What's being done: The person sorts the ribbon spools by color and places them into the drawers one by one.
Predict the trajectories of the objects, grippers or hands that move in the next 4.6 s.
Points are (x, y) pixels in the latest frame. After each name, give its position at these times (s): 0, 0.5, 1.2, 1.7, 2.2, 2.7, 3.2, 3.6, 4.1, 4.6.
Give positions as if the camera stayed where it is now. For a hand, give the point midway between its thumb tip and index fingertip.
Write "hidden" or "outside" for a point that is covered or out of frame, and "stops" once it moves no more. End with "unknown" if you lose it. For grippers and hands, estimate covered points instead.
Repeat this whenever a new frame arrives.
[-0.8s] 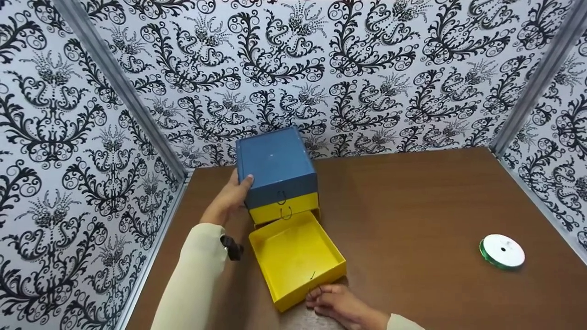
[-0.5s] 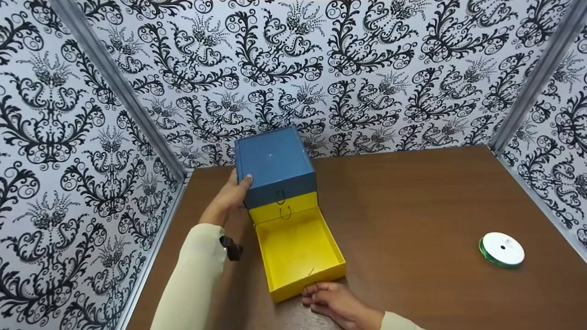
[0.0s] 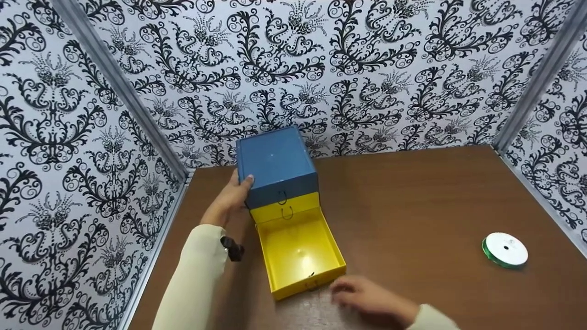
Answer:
green ribbon spool with white sides: (505, 250) (505, 250) (502, 248) (449, 230) (388, 217) (348, 226) (313, 232) (301, 244) stops
right hand: (335, 298) (456, 239) (501, 250) (450, 233) (388, 221) (349, 230) (313, 239) (302, 248) (301, 244) (315, 245)

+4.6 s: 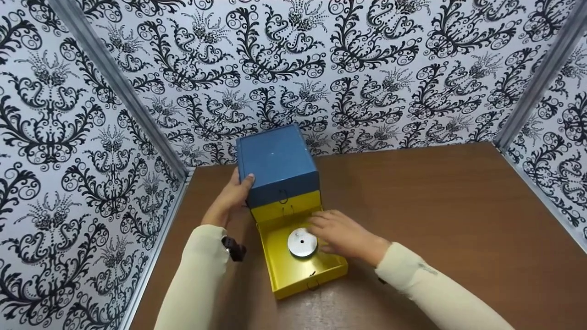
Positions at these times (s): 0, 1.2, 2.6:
yellow drawer: (303, 252) (302, 251) (291, 227)
right hand: (316, 244) (313, 297) (293, 242)

